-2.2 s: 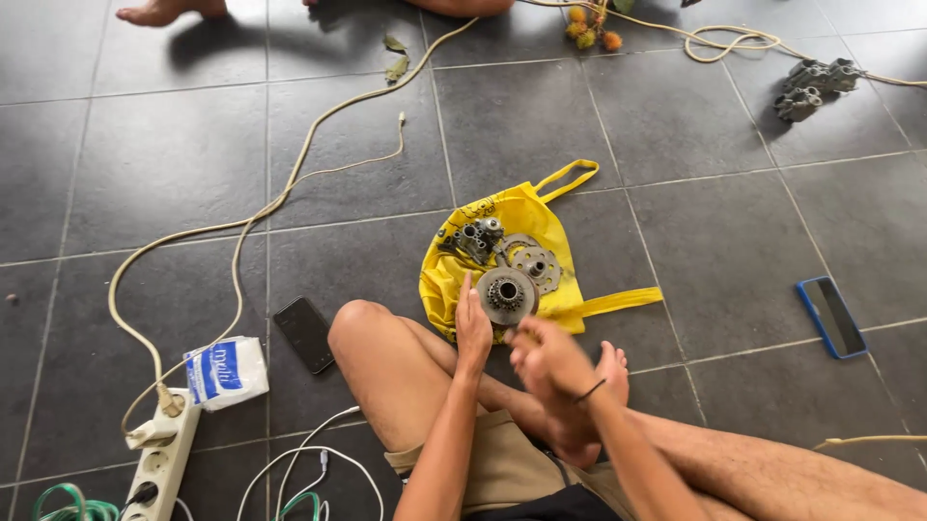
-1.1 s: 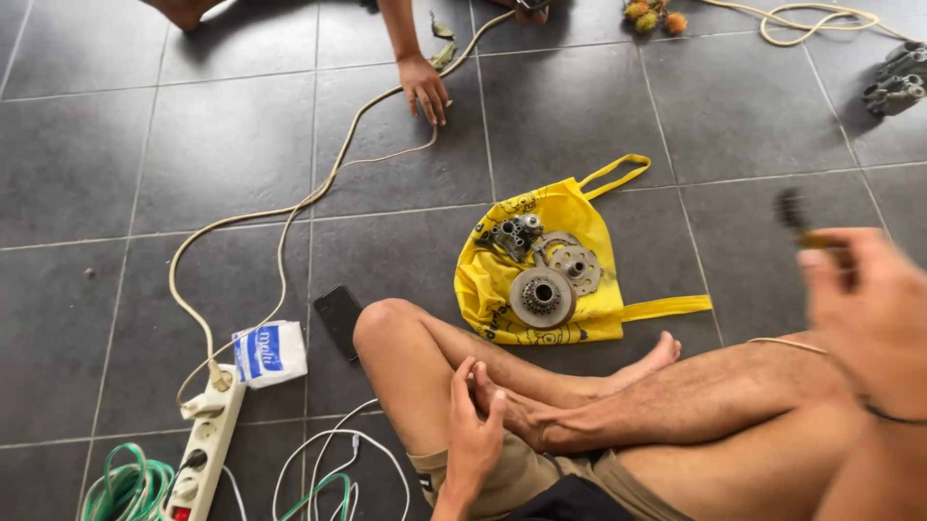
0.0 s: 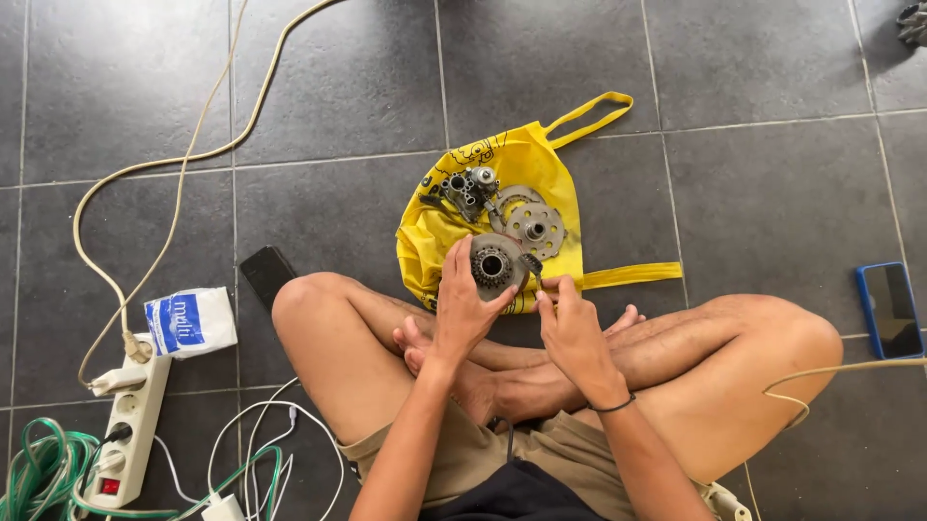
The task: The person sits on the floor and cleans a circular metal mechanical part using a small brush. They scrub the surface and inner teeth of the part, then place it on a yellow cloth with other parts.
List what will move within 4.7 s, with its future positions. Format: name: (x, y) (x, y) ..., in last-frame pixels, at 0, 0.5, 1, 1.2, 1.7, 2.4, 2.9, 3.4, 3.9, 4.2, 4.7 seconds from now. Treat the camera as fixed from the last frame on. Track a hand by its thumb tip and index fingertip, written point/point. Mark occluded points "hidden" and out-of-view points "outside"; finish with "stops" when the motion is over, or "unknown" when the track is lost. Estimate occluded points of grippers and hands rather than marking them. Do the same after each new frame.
small yellow-handled brush: (547, 294) (548, 292) (528, 272) hidden hidden hidden hidden hidden (538, 286) hidden hidden
left hand: (517, 289)/(470, 234) (513, 277)/(483, 249) (510, 272)/(492, 238) (512, 273)/(492, 239) (512, 273)/(493, 242) (514, 275)/(495, 242) (513, 274)/(494, 242) (516, 278)/(494, 246) (513, 278)/(476, 232) (514, 287)/(481, 233) (518, 277)/(490, 241)
right hand: (545, 294)/(543, 287) (546, 294)/(546, 278) (532, 289)/(517, 256) (534, 288)/(516, 256) (536, 283)/(515, 251) (545, 293)/(526, 261) (537, 287)/(517, 256) (538, 285)/(517, 255) (546, 295)/(528, 265) (537, 276)/(519, 250) (544, 294)/(524, 269)

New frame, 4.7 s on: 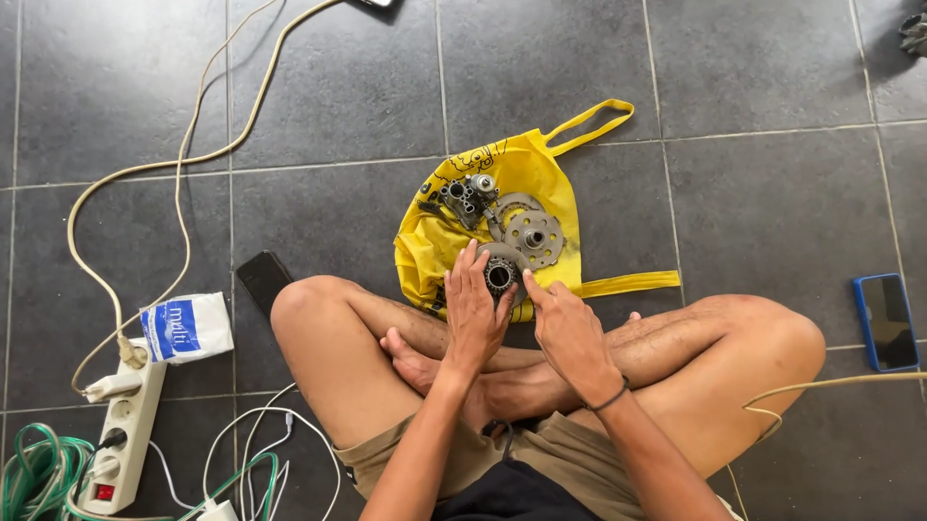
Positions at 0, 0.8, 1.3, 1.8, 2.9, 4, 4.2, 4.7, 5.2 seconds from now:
right hand: (542, 303)/(522, 277) (532, 280)/(512, 255) (532, 281)/(512, 254) (534, 281)/(513, 254) (539, 293)/(520, 264) (550, 310)/(532, 282) (535, 280)/(517, 251) stops

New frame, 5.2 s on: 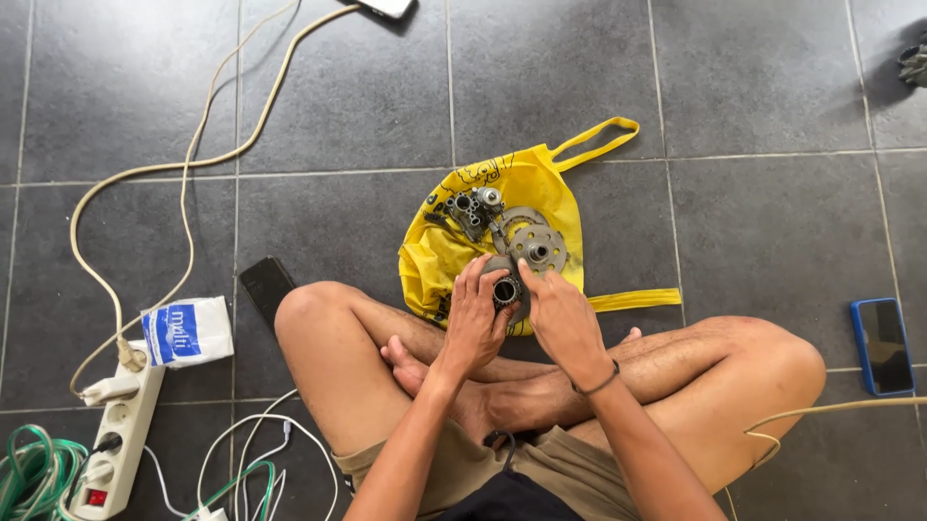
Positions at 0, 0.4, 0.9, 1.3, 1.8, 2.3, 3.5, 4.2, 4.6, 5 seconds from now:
left hand: (518, 300)/(507, 272) (518, 300)/(507, 272) (522, 307)/(490, 257) (506, 292)/(495, 281) (505, 290)/(506, 275) (505, 295)/(503, 288) (512, 300)/(500, 278) (509, 293)/(504, 285) stops
right hand: (539, 293)/(520, 268) (536, 298)/(517, 271) (549, 323)/(529, 295) (539, 295)/(517, 275) (539, 296)/(516, 274) (540, 300)/(518, 283) (542, 321)/(527, 295) (539, 305)/(518, 283) (553, 318)/(532, 297) (555, 320)/(531, 302)

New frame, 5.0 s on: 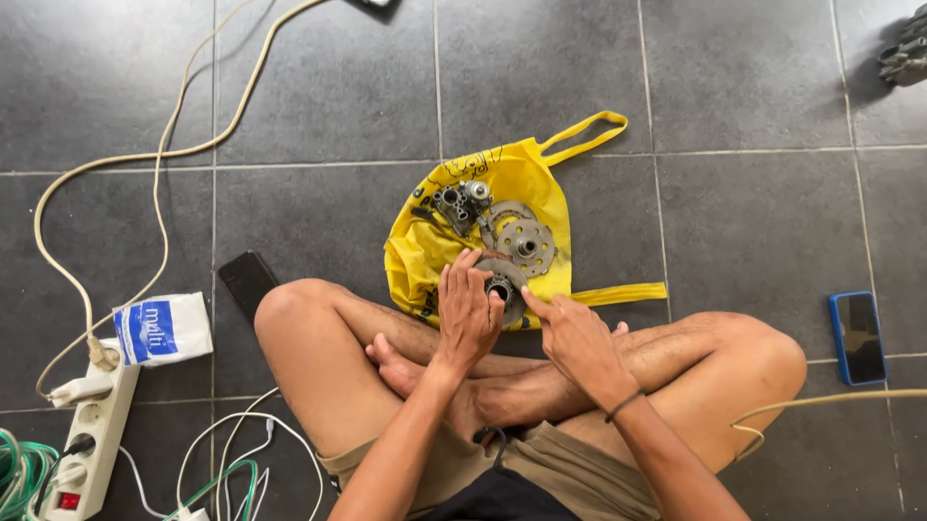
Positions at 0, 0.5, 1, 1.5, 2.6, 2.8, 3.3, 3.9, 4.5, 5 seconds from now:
left hand: (489, 296)/(491, 287) (486, 293)/(487, 287) (490, 291)/(491, 288) (488, 286)/(462, 261) (485, 283)/(477, 248) (486, 282)/(481, 246) (490, 284)/(486, 248) (491, 284)/(490, 251) stops
right hand: (543, 319)/(519, 301) (547, 313)/(517, 296) (537, 313)/(511, 291) (533, 324)/(515, 298) (516, 296)/(506, 283) (526, 311)/(515, 296) (527, 308)/(513, 295) (514, 290)/(500, 276) (520, 291)/(503, 279) (523, 287)/(505, 276)

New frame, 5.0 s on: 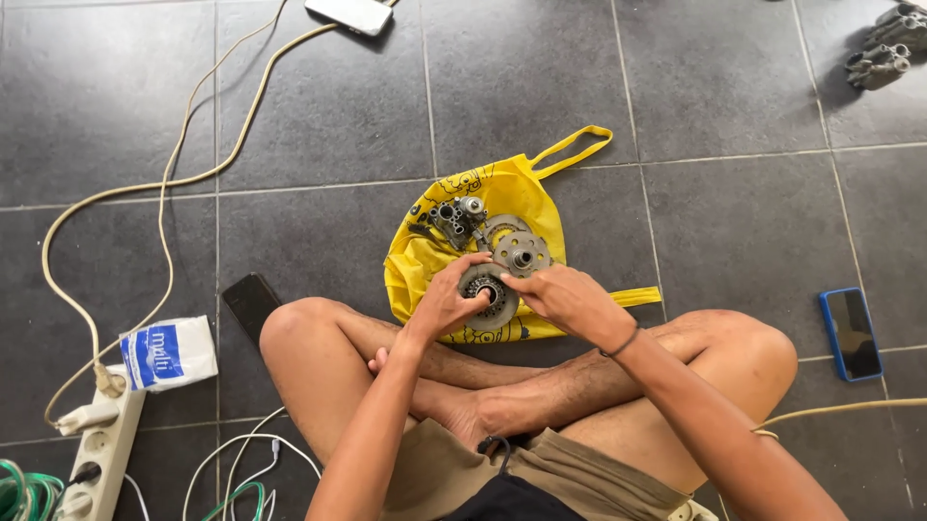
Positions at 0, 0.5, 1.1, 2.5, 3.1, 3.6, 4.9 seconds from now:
small yellow-handled brush: hidden hidden hidden (521, 287) (565, 332) (531, 313) (542, 323)
left hand: (491, 293)/(492, 259) (491, 293)/(495, 259) (492, 292)/(498, 259) (498, 293)/(488, 249) (505, 320)/(506, 281) (492, 283)/(465, 262) (497, 279)/(479, 258)
right hand: (521, 292)/(503, 281) (529, 297)/(511, 290) (534, 313)/(519, 301) (521, 289)/(510, 272) (557, 312)/(556, 309) (519, 304)/(524, 310) (520, 307)/(526, 315)

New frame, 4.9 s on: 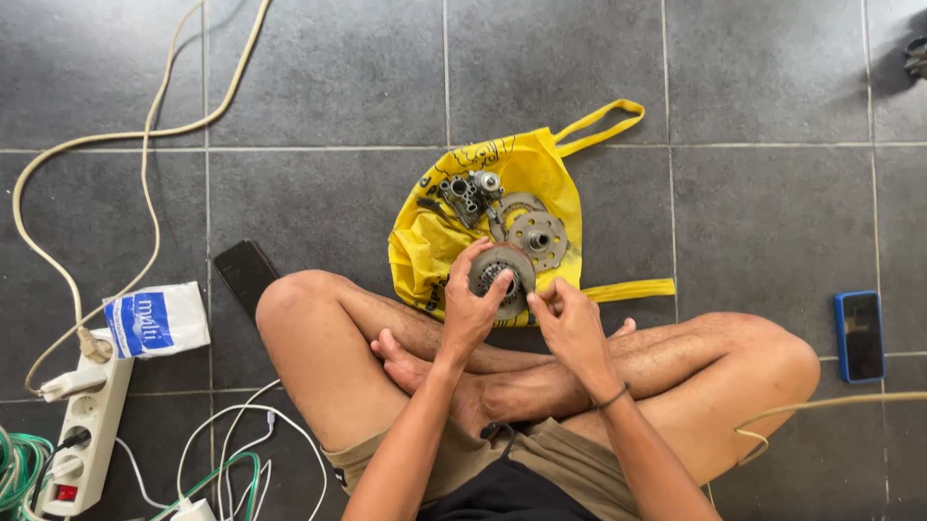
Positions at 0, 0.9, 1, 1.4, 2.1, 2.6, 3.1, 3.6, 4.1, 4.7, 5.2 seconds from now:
small yellow-handled brush: (553, 316) (545, 364) (548, 362) (537, 334) (538, 356) (540, 338) (542, 331) (544, 334) (549, 338) (557, 360) (540, 379)
right hand: (532, 297)/(537, 306) (526, 305)/(527, 316) (526, 299)/(527, 310) (527, 275)/(526, 286) (526, 289)/(526, 301) (525, 278)/(525, 290) (526, 269)/(526, 282) (525, 273)/(525, 286) (528, 277)/(528, 291) (530, 293)/(532, 305) (520, 313)/(520, 324)

